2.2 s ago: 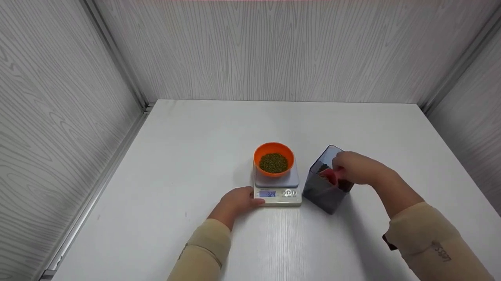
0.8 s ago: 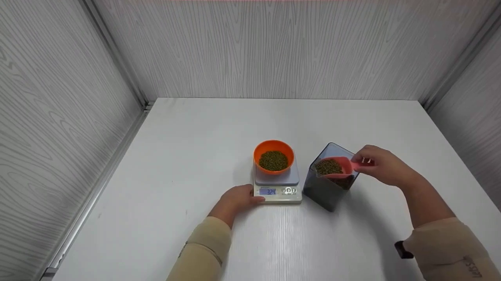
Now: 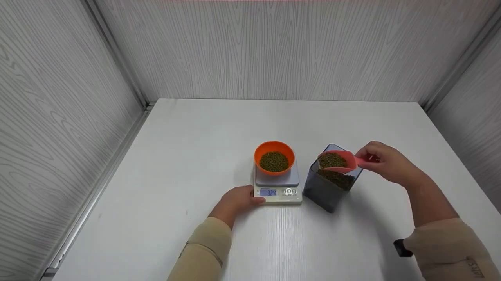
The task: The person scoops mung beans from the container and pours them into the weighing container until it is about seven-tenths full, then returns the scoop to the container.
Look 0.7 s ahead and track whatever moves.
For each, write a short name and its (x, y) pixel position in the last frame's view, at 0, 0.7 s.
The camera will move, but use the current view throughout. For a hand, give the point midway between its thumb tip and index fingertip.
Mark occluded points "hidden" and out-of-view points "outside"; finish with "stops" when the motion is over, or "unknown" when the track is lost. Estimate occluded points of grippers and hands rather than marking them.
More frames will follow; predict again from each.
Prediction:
red plastic scoop: (339, 161) (311, 146)
right hand: (353, 159) (324, 145)

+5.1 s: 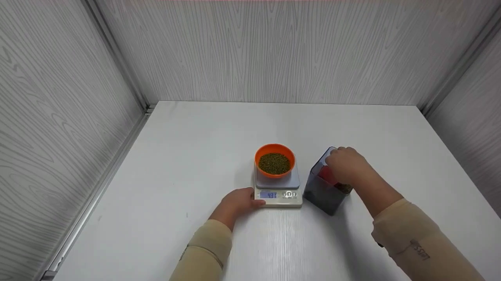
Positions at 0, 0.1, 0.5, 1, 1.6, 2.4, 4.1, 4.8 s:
red plastic scoop: (328, 175) (328, 175) (328, 176) (326, 176) (323, 176) (327, 178) (340, 167) (339, 160)
right hand: (332, 165) (332, 166) (330, 167) (330, 169) (327, 172) (327, 167) (350, 159) (347, 151)

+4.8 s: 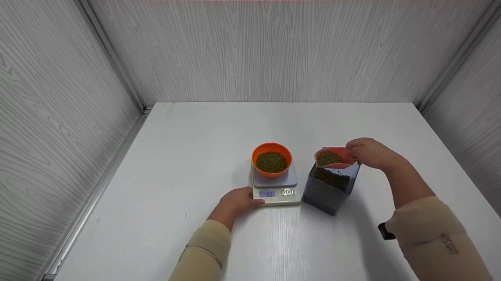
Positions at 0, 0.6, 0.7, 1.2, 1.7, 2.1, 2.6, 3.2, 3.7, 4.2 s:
red plastic scoop: (335, 158) (304, 153) (301, 152) (296, 155) (292, 154) (287, 153) (284, 151) (286, 148) (285, 151) (283, 146)
right hand: (343, 149) (315, 146) (313, 145) (308, 150) (302, 152) (296, 150) (293, 149) (297, 145) (296, 147) (292, 142)

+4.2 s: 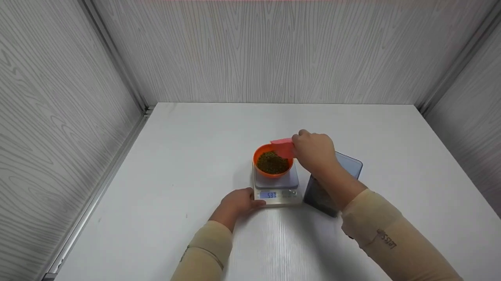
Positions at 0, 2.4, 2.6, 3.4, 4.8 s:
red plastic scoop: (284, 148) (338, 195) (336, 193) (328, 182) (327, 177)
right hand: (294, 143) (336, 180) unknown

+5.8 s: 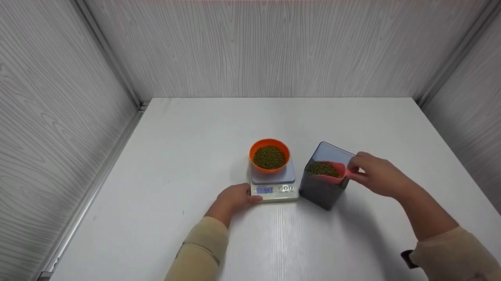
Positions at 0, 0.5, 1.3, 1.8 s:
red plastic scoop: (328, 172) (332, 169) (326, 153) (304, 144)
right hand: (344, 172) (346, 170) (340, 154) (319, 146)

